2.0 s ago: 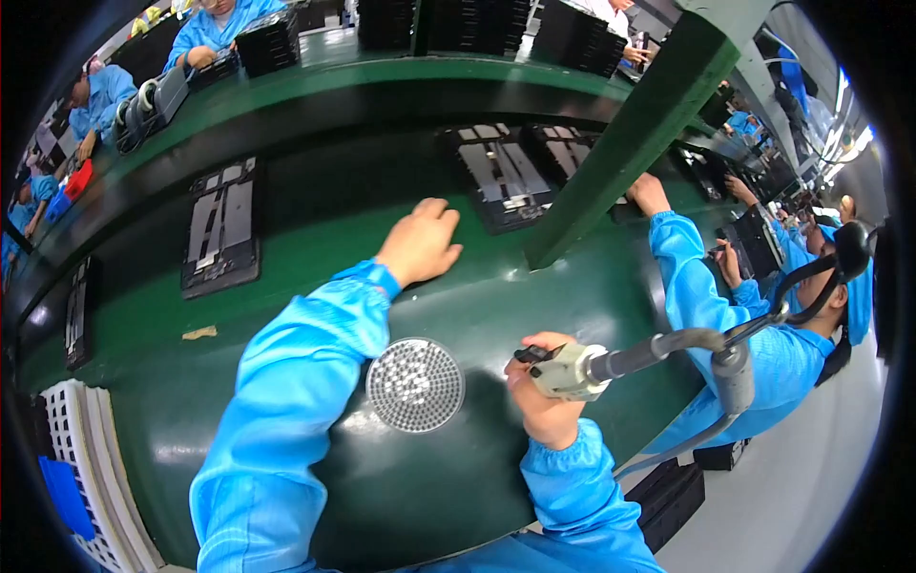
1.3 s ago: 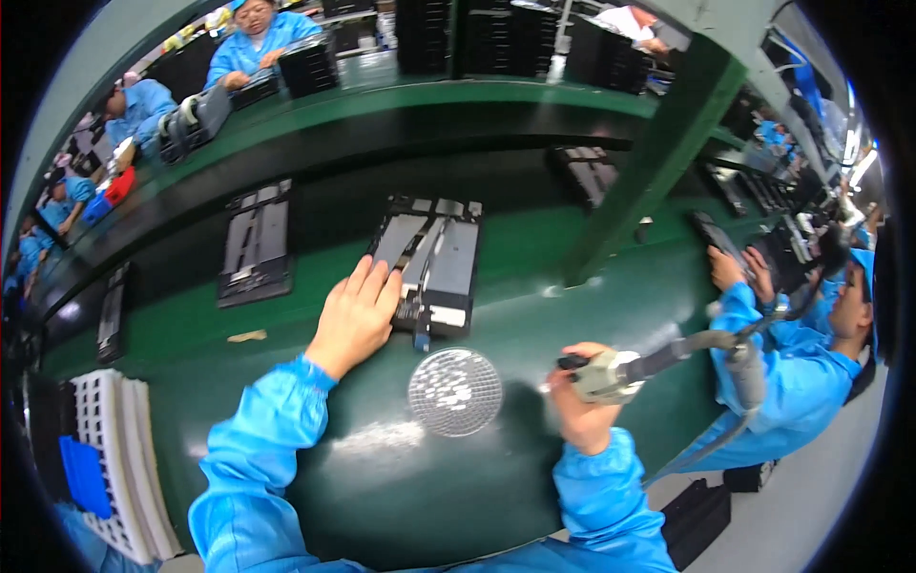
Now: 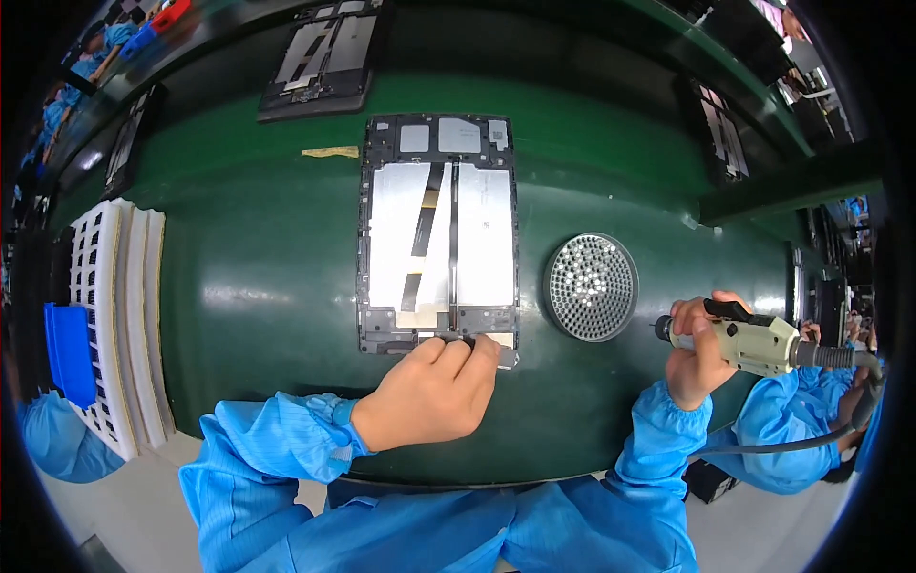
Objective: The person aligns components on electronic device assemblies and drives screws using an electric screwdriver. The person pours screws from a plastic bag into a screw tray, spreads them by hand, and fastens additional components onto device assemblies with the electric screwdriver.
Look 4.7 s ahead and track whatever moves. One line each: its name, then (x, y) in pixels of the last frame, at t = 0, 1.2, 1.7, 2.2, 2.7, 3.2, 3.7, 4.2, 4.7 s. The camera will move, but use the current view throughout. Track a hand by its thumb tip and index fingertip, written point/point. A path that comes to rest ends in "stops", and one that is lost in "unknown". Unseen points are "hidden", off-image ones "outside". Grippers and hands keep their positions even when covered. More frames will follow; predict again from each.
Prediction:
beige electric screwdriver: (744, 341) (748, 361) (712, 315) (707, 311) (698, 351) (664, 349) (663, 344) (698, 311) (699, 305)
open black and silver tablet assembly: (438, 236) (456, 218) (453, 203) (454, 202) (452, 205) (447, 211) (449, 207) stops
left hand: (471, 376)/(489, 348) (482, 362)/(503, 340) (483, 355)/(511, 344) (486, 353)/(517, 342) (486, 349)/(518, 337) (494, 354)/(520, 342) (501, 349)/(524, 339) (487, 349)/(518, 340) (494, 343)/(523, 330)
right hand: (699, 320)/(722, 289) (691, 346)/(720, 306) (652, 313)/(679, 276) (655, 316)/(672, 268) (636, 357)/(679, 311) (583, 361)/(629, 313) (579, 362)/(623, 311) (643, 310)/(674, 269) (648, 306)/(673, 256)

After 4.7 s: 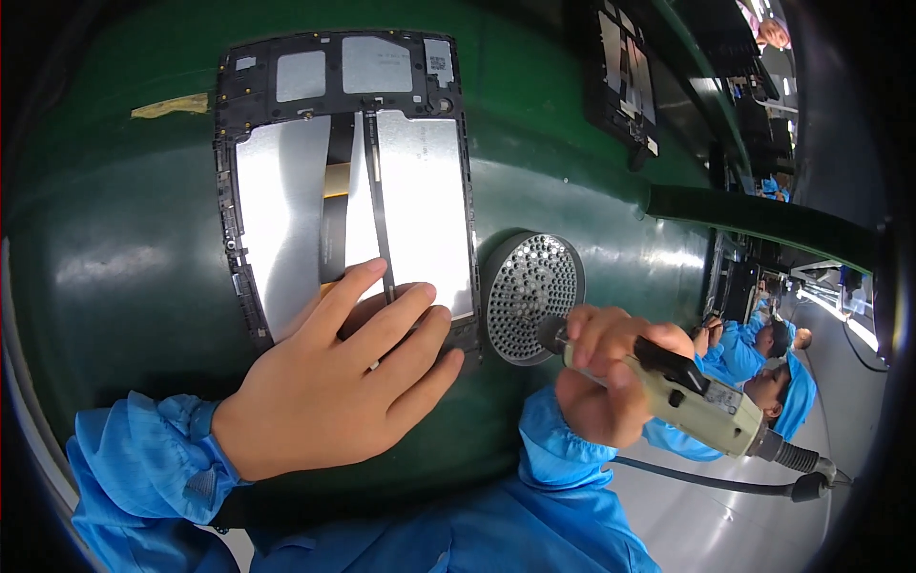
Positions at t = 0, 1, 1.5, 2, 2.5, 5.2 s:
beige electric screwdriver: (684, 397) (646, 553) (695, 473) (704, 430) (703, 418) (701, 357)
open black and silver tablet assembly: (348, 198) (389, 243) (334, 232) (368, 266) (399, 289) outside
open black and silver tablet assembly: (625, 69) (625, 69) (625, 69) (625, 69) (625, 69) (345, 262)
left hand: (406, 379)/(444, 364) (429, 425)/(436, 404) (393, 386)/(408, 371) (397, 394)/(410, 379) (392, 394)/(398, 381) (384, 422)/(387, 413)
right hand: (621, 374)/(664, 320) (536, 511)/(599, 490) (630, 454)/(679, 409) (654, 407)/(692, 367) (660, 395)/(695, 359) (667, 351)/(685, 291)

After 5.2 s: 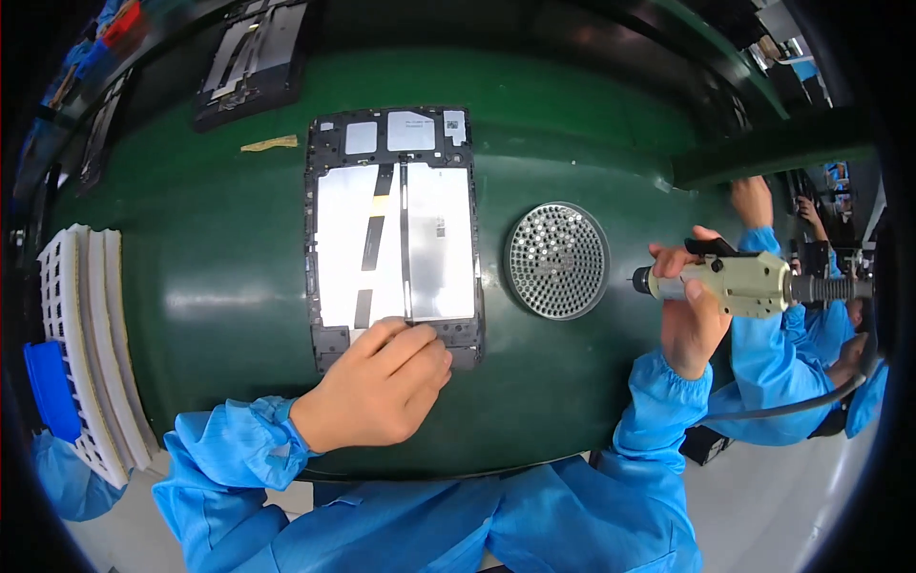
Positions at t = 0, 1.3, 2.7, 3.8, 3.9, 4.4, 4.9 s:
beige electric screwdriver: (733, 284) (684, 291) (637, 359) (666, 277) (667, 276) (585, 391) (539, 393)
open black and silver tablet assembly: (395, 236) (397, 212) (402, 211) hidden hidden (391, 212) (374, 202)
left hand: (433, 378)/(435, 365) (448, 349)/(472, 336) (469, 347)/(476, 333) unknown
right hand: (690, 282)/(698, 226) (616, 286)/(640, 243) (547, 365)/(581, 311) (603, 271)/(633, 224) (602, 269)/(632, 223) (509, 393)/(552, 341) (463, 382)/(495, 330)

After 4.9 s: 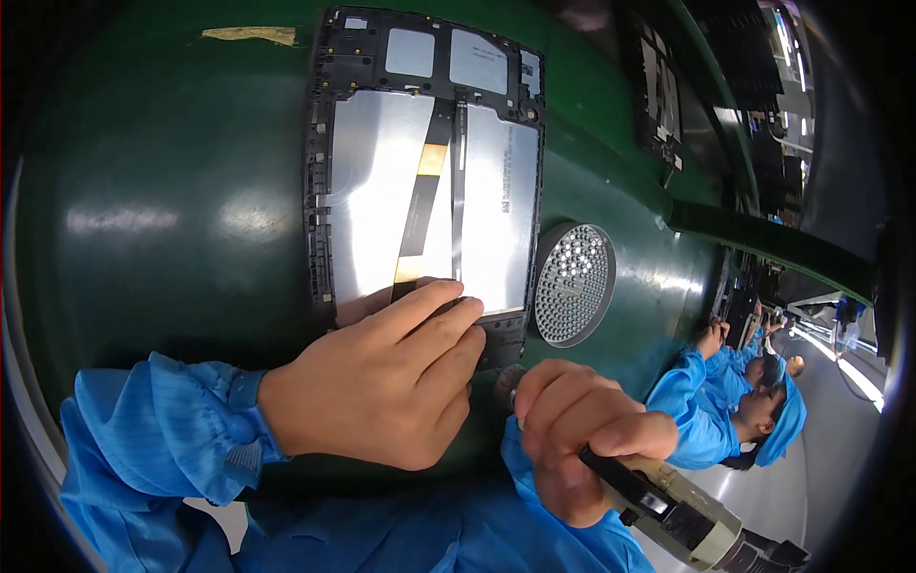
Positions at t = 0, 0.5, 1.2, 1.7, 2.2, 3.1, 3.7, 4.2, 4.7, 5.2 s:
beige electric screwdriver: (655, 501) (717, 447) (716, 420) (708, 389) (700, 370) (709, 387) (712, 386) (712, 385) (721, 378) (715, 374)
open black and silver tablet assembly: (426, 183) (450, 196) (491, 224) outside outside stops
open black and silver tablet assembly: (658, 92) (658, 92) (658, 92) (658, 92) (645, 52) (461, 272) (448, 255) (440, 251) (443, 218) (436, 210)
left hand: (449, 381)/(446, 373) (456, 374)/(460, 367) (444, 374)/(447, 360) (426, 47)/(430, 32) (598, 96)/(625, 73) (387, 401)/(422, 377) (435, 404)/(450, 387) (443, 398)/(451, 383) (443, 386)/(454, 364) (455, 380)/(486, 365)
right hand: (545, 461)/(611, 435) (676, 426)/(714, 395) (680, 395)/(712, 368) (675, 356)/(706, 343) (670, 338)/(697, 327) (682, 358)/(709, 337) (682, 354)/(709, 334) (682, 357)/(709, 334) (676, 352)/(712, 323) (661, 351)/(692, 322)

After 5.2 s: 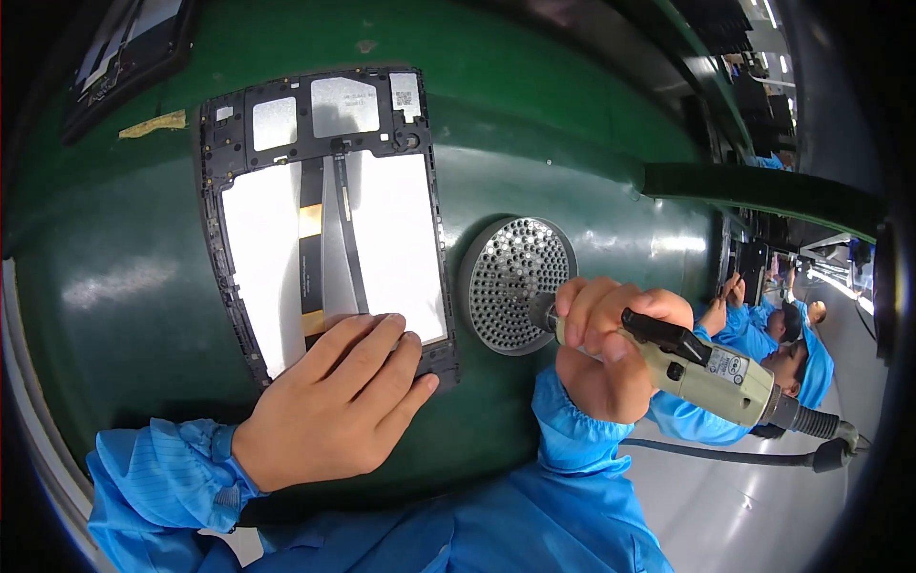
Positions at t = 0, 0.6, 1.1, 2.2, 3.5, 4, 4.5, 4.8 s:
beige electric screwdriver: (691, 367) (694, 384) (635, 505) (630, 545) (634, 547) (635, 510) (614, 488) (605, 501)
open black and silver tablet assembly: (326, 232) (324, 237) (326, 239) (324, 245) (324, 252) (323, 249) stops
left hand: (394, 396)/(424, 378) (400, 389)/(424, 374) (407, 395)/(420, 372) (430, 421)/(435, 391) (438, 419)/(445, 408) (416, 402)/(424, 381) (409, 408)/(404, 392) (413, 402)/(412, 389)
right hand: (613, 345)/(650, 302) (633, 373)/(679, 318) (533, 473)/(589, 445) (551, 532)/(604, 505) (558, 545)/(613, 511) (555, 489)/(609, 458) (538, 465)/(576, 432) (523, 467)/(561, 438)

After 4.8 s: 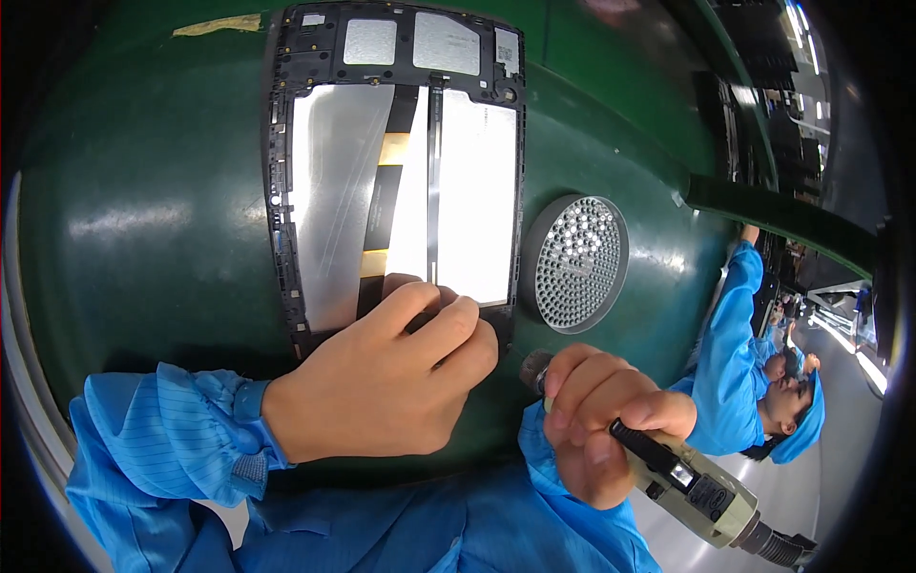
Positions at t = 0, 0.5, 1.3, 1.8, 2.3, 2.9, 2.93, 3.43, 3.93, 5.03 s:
beige electric screwdriver: (676, 477) (676, 474) (737, 359) (729, 359) (734, 349) (749, 427) (747, 442) (665, 520) (655, 512) (736, 434)
left hand: (456, 372)/(458, 357) (460, 370)/(472, 350) (452, 363)/(470, 344) (431, 375)/(444, 357) stops
right hand: (592, 443)/(640, 411) (592, 436)/(650, 406) (666, 322)/(712, 282) (658, 312)/(703, 277) (658, 305)/(704, 268) (703, 390)/(759, 336) (701, 413)/(762, 361) (553, 476)/(623, 453) (540, 466)/(607, 438) (688, 406)/(731, 373)

